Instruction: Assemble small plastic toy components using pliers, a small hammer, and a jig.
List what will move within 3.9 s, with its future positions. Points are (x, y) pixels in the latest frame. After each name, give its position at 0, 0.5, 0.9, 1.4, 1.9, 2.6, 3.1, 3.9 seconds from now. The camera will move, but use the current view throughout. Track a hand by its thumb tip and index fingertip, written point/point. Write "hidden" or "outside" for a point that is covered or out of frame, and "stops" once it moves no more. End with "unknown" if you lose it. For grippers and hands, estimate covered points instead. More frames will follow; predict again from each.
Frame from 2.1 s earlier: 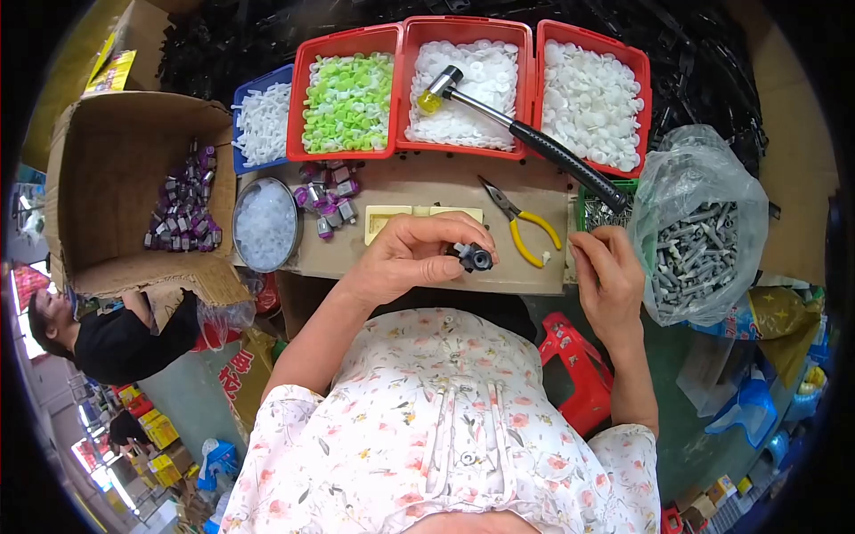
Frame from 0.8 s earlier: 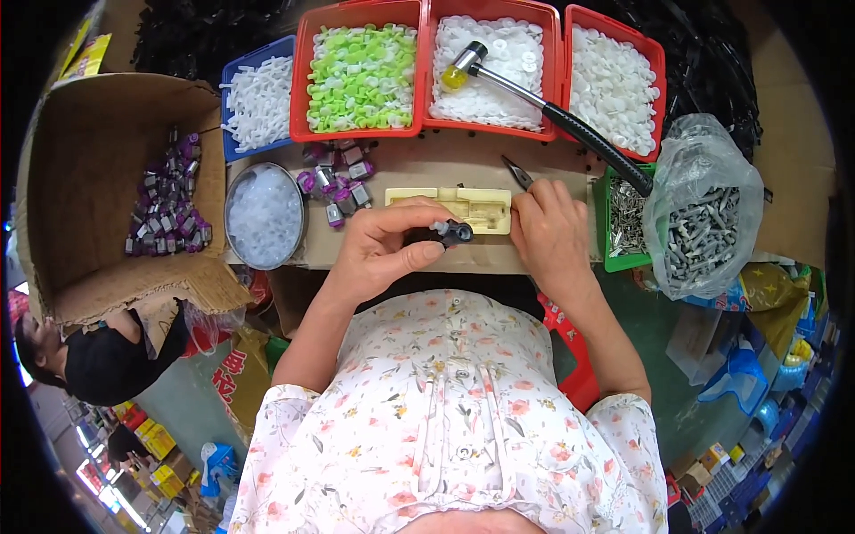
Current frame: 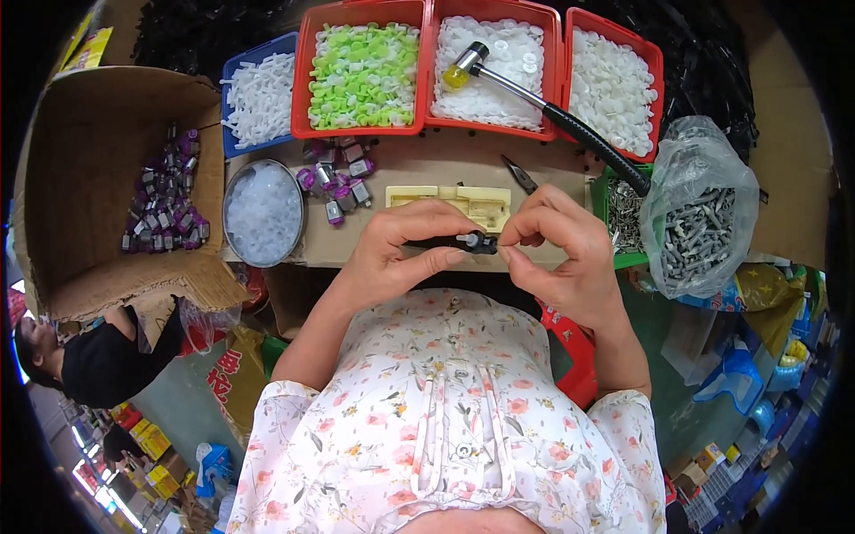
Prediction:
black plastic toy body: (462, 243) (476, 270) (467, 253) (469, 255) (480, 256) hidden hidden (451, 244)
left hand: (461, 263)/(471, 230) (469, 283)/(485, 256) (465, 275)/(483, 246) (467, 278)/(482, 247) (474, 275)/(490, 244) unknown
right hand: (509, 250)/(512, 238) (512, 277)/(528, 257) (544, 261)/(553, 249) (529, 271)/(530, 256) (526, 267)/(529, 261) (530, 210)/(530, 203) (520, 220)/(517, 211) (517, 240)/(521, 234)

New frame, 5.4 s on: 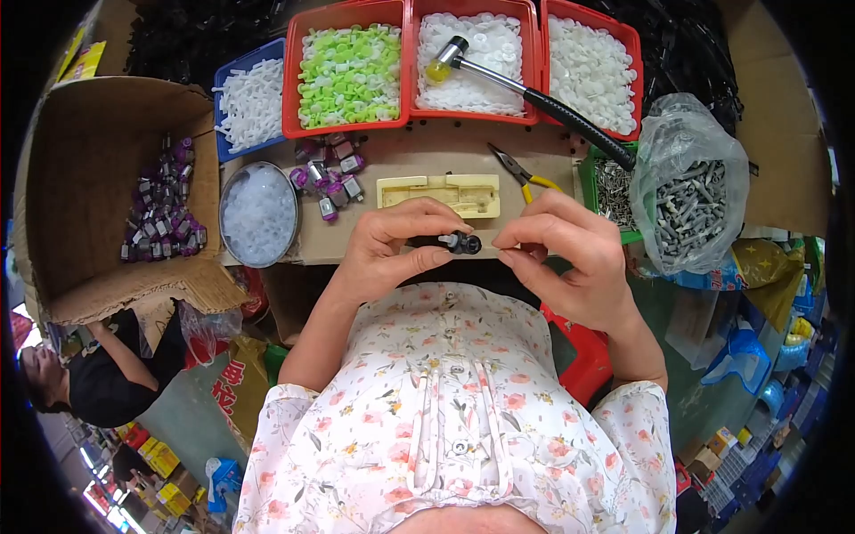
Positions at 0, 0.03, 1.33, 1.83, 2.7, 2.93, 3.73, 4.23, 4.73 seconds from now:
black plastic toy body: (450, 243) (451, 243) (432, 225) (433, 226) (457, 226) (459, 233) (450, 232) (456, 243) hidden
left hand: (448, 263)/(465, 232) (449, 263)/(466, 231) (432, 245)/(440, 214) (432, 245)/(440, 214) (454, 243)/(460, 214) (458, 248)/(464, 218) (451, 252)/(459, 219) (454, 260)/(469, 230) unknown
right hand: (505, 256)/(508, 243) (504, 255)/(505, 244) (536, 148)/(534, 146) (534, 151)/(539, 150) (511, 224)/(511, 214) (506, 239)/(502, 228) (512, 241)/(508, 229) (502, 254)/(499, 242) (508, 245)/(508, 234)

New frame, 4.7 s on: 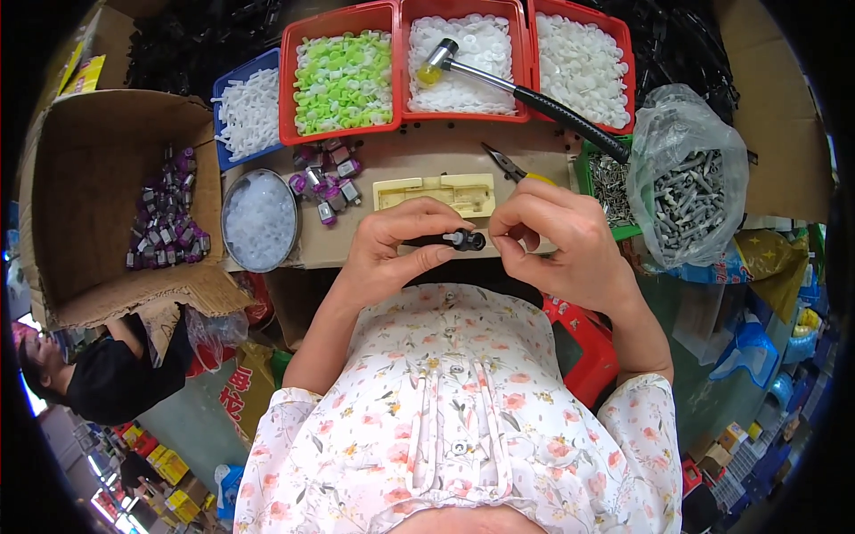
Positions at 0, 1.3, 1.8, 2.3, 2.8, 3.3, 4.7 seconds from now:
black plastic toy body: hidden (436, 228) (425, 220) (498, 178) (449, 204) (435, 220) (439, 227)
yellow-handled pliers: (518, 175) (517, 174) (522, 173) (529, 121) (569, 203) (543, 234) (546, 242)
right hand: (502, 242)/(501, 232) (525, 201)/(537, 187) (527, 184)/(541, 182) (534, 170)/(525, 161) (555, 255)/(569, 239) (578, 272)/(579, 250) (574, 277)/(581, 258)

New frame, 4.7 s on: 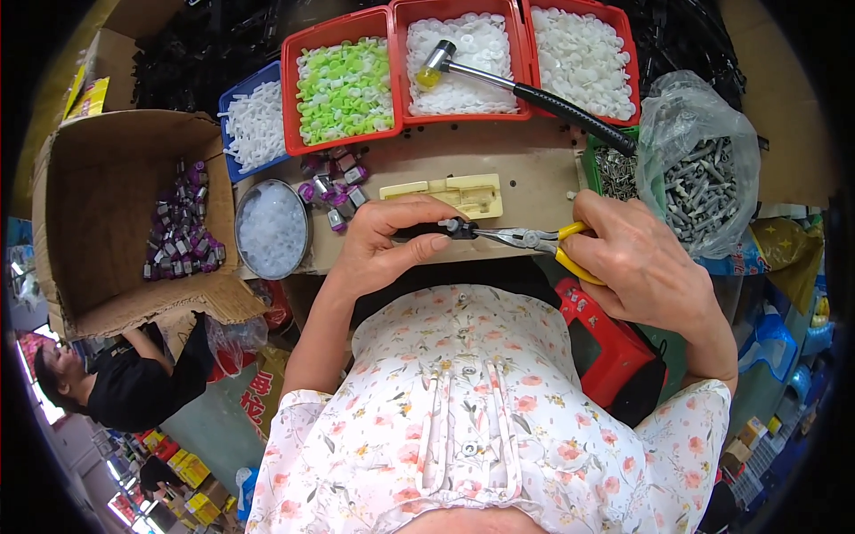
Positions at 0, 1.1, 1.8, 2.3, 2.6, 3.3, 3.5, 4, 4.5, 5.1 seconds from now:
black plastic toy body: (446, 230) (431, 226) (415, 227) (432, 229) (439, 233) (467, 245) (466, 245) (472, 263) (441, 221) (427, 215)
yellow-handled pliers: (552, 242) (565, 193) (516, 159) (516, 159) (516, 159) (516, 159) (516, 159) (516, 159) (518, 157) (534, 160)
small white plastic cap: (570, 195) (570, 195) (570, 195) (550, 208) (539, 215) (497, 245) (495, 248) (488, 257) (460, 210) (444, 199)
left hand: (444, 245)/(453, 214) (425, 243)/(437, 216) (412, 241)/(425, 212) (431, 243)/(444, 211) (438, 248)/(450, 215) (475, 262)/(481, 229) (476, 262)/(483, 229) (475, 280)/(480, 246) (444, 233)/(459, 201) (432, 220)/(447, 194)
right hand: (584, 276)/(589, 256) (594, 238)/(593, 219) (577, 216)/(580, 197) (576, 211)/(573, 194) (554, 223)/(550, 208) (504, 257)/(509, 234) (504, 259)/(508, 238) (497, 275)/(503, 257) (523, 200)/(539, 176) (550, 179)/(552, 169)

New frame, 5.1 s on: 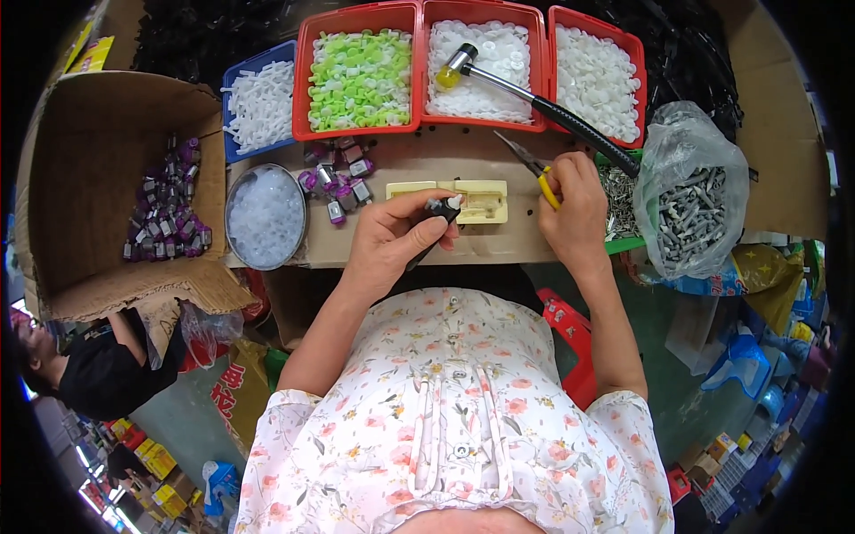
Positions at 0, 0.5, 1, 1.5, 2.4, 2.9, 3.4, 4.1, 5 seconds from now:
black plastic toy body: (436, 216) (449, 215) (449, 220) (452, 220) (467, 244) (462, 241) (453, 229) (458, 233) (461, 241)
yellow-handled pliers: (540, 172) (541, 223) (525, 228) (524, 232) (519, 249) (525, 252) (521, 238) (516, 242) (523, 234)
small white plastic cap: (456, 202) (467, 204) (475, 212) hidden hidden hidden hidden hidden hidden
left hand: (443, 221)/(455, 196) (457, 226)/(463, 202) (467, 233)/(467, 205) (486, 232)/(472, 207) (514, 263)/(471, 237) (481, 261)/(474, 232) (474, 246)/(466, 217) (481, 252)/(470, 225) (485, 267)/(474, 242)
right hand: (552, 192)/(556, 182) (563, 253)/(542, 235) (548, 253)/(538, 241) (543, 252)/(540, 241) (542, 277)/(531, 256) (551, 274)/(535, 248) (552, 266)/(531, 234) (542, 269)/(534, 242) (557, 230)/(548, 217)

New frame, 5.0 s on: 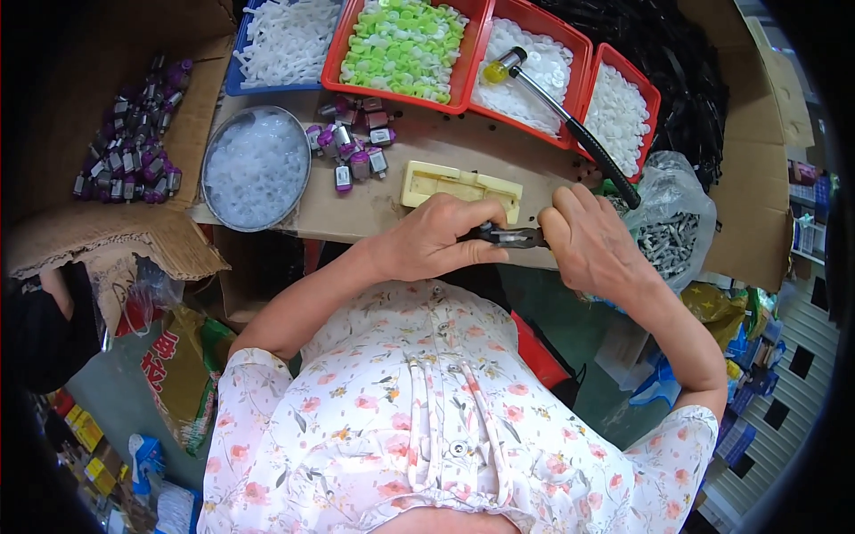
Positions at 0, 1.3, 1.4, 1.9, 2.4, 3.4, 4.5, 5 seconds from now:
black plastic toy body: (477, 234) (364, 255) (298, 282) hidden hidden hidden hidden hidden
yellow-handled pliers: (534, 238) (525, 232) (532, 190) (525, 166) stops
left hand: (500, 264)/(487, 237) (381, 277)/(363, 251) (308, 295)/(293, 276) (483, 38)/(491, 28) outside (437, 202)/(450, 182) (376, 210)/(377, 173) (376, 200)/(377, 169)
right hand: (560, 239)/(559, 226) (531, 253)/(524, 216) (534, 219)/(531, 183) (522, 192)/(532, 159) (529, 200)/(537, 163) (546, 185)/(549, 161) (400, 146)/(389, 132) (399, 147)/(404, 139)

